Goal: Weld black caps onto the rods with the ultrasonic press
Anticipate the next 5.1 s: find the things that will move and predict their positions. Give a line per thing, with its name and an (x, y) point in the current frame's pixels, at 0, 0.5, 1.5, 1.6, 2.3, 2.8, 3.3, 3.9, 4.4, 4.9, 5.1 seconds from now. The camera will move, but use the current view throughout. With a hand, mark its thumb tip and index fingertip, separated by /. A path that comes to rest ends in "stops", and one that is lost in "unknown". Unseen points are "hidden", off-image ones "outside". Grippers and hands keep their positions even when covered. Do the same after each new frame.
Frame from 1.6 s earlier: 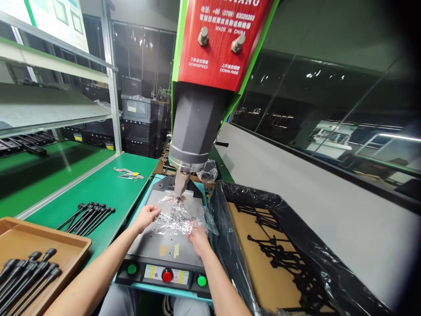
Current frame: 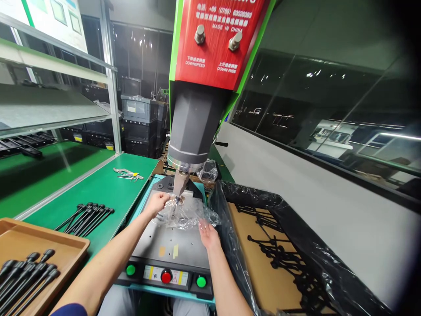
left hand: (172, 195)/(167, 201) (172, 196)/(169, 201) (164, 217)/(161, 213) (161, 218)/(157, 213) (135, 266)/(126, 282) (132, 281)/(127, 293) (137, 294)/(130, 308) (156, 221)/(154, 209) (169, 212)/(167, 216) (167, 200)/(166, 202) (166, 197)/(166, 201)
right hand: (208, 223)/(207, 220) (211, 236)/(210, 238) (206, 275)/(207, 271) (206, 277)/(206, 275) (201, 284)/(198, 288) (196, 296)/(194, 303) (189, 302)/(189, 310) (178, 275)/(179, 281) (167, 247)/(163, 243) (176, 201)/(177, 198) (178, 198)/(177, 198)

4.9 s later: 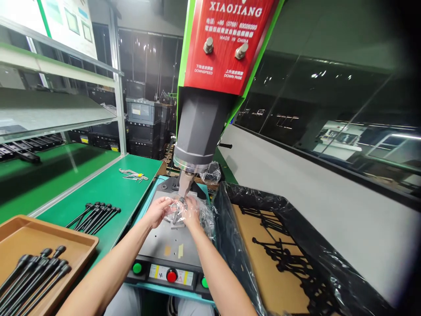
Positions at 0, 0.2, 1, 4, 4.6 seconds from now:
black rod with round head: (184, 203) (184, 203) (174, 242) hidden hidden
small black cap: hidden hidden hidden (100, 268) (163, 265)
left hand: (173, 200)/(172, 202) (172, 197)/(171, 201) (168, 253)/(174, 240) (101, 275)/(105, 261) (163, 272)/(167, 257)
right hand: (181, 202)/(182, 198) (183, 198)/(182, 198) (172, 249)/(174, 238) unknown

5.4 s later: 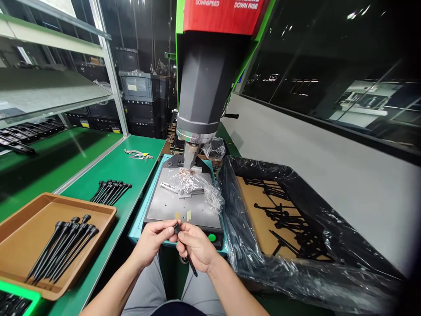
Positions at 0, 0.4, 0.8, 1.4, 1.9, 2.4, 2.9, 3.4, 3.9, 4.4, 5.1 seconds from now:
clear plastic film: (196, 185) (196, 185) (196, 185) (196, 185) (196, 185) (194, 184) (193, 175) (191, 174) (198, 173) (197, 181) (196, 182)
black rod with round head: (186, 251) (183, 243) (184, 241) (191, 246) (197, 222) (193, 192) (188, 181) (185, 183) hidden hidden hidden
small black cap: (176, 227) (179, 226) (181, 224) (184, 224) (195, 205) hidden hidden hidden hidden hidden hidden
left hand: (174, 229)/(179, 223) (176, 223)/(180, 228) (179, 223)/(181, 232) (183, 225)/(188, 221) (169, 187)/(165, 187) (177, 177)/(173, 180) (179, 164)/(176, 166) (179, 164)/(176, 167) (184, 172)/(179, 175) (184, 174)/(180, 178) (178, 171)/(179, 179)
right hand: (177, 233)/(175, 232) (178, 229)/(176, 227) (181, 228)/(179, 227) (184, 225)/(183, 226) (197, 201)/(195, 203) (191, 181)/(190, 178) (188, 174)/(188, 170) (186, 172)/(188, 168) (204, 166)/(204, 162) (210, 179)/(205, 177) (202, 186)/(201, 188)

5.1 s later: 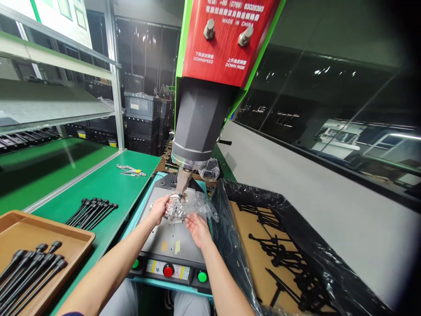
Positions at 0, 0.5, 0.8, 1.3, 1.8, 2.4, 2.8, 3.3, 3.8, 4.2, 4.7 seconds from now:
black rod with round head: hidden (176, 209) (176, 209) (176, 209) (176, 209) (176, 209) (176, 209) (177, 210) (178, 217) (173, 236) (154, 247)
left hand: (170, 194)/(170, 202) (150, 212)/(150, 216) (139, 258)/(136, 269) (138, 259)/(132, 273) (135, 271)/(130, 287) (147, 256)/(145, 267) (168, 206)/(165, 200) (170, 191)/(167, 195) (169, 191)/(165, 195) (156, 202)/(154, 203) (153, 256)/(154, 260)
right hand: (194, 213)/(192, 214) (201, 259)/(198, 259) (206, 279)/(203, 279) (201, 276)/(200, 282) (195, 289)/(193, 294) (189, 263)/(186, 266) (177, 233)/(178, 228) (183, 204)/(184, 195) (183, 202)/(181, 201) (185, 223)/(182, 218) (162, 231)/(163, 223)

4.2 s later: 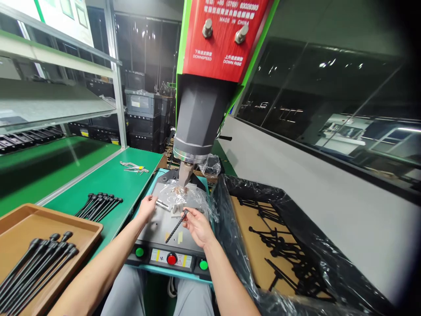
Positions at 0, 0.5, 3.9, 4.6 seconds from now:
black rod with round head: (176, 226) (159, 236) hidden hidden
black rod with round head: hidden hidden (215, 301) (175, 305)
small black cap: hidden hidden (156, 251) (169, 267)
left hand: (160, 196)/(157, 197) (158, 244)/(158, 247) (153, 258)/(152, 252) (165, 273)/(164, 269)
right hand: (187, 214)/(184, 210) (166, 221)/(166, 215) (204, 303)/(207, 285) (172, 273)/(171, 278)

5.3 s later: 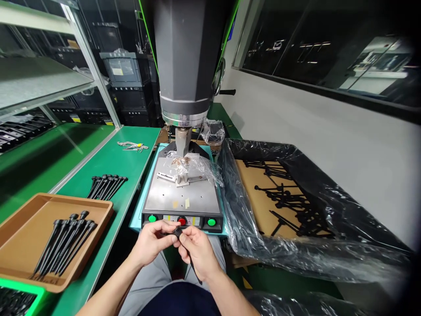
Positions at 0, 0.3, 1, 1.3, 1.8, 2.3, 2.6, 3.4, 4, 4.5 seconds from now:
clear plastic film: (193, 168) (193, 168) (193, 168) (190, 170) (187, 159) (186, 159) (182, 163) (169, 177) (174, 177) (169, 179)
black rod with round head: (188, 255) (190, 252) (195, 209) (183, 194) (181, 170) stops
small black cap: (178, 231) (180, 228) (191, 191) (181, 178) (183, 161) hidden hidden hidden hidden hidden
left hand: (177, 237)/(177, 233) (177, 231)/(178, 234) (164, 175)/(160, 172) (170, 163)/(167, 166) (163, 150)/(160, 151) (161, 152)/(159, 154) (157, 160)/(153, 164) (129, 175)/(128, 174) (144, 173)/(144, 169) (161, 216)/(162, 218)
right hand: (181, 232)/(183, 237) (182, 229)/(183, 234) (190, 190)/(191, 190) (181, 179)/(180, 176) (182, 163)/(181, 159) (182, 160)/(180, 158) (200, 159)/(198, 161) (201, 186)/(205, 184) (203, 184)/(204, 186) (209, 211)/(209, 215)

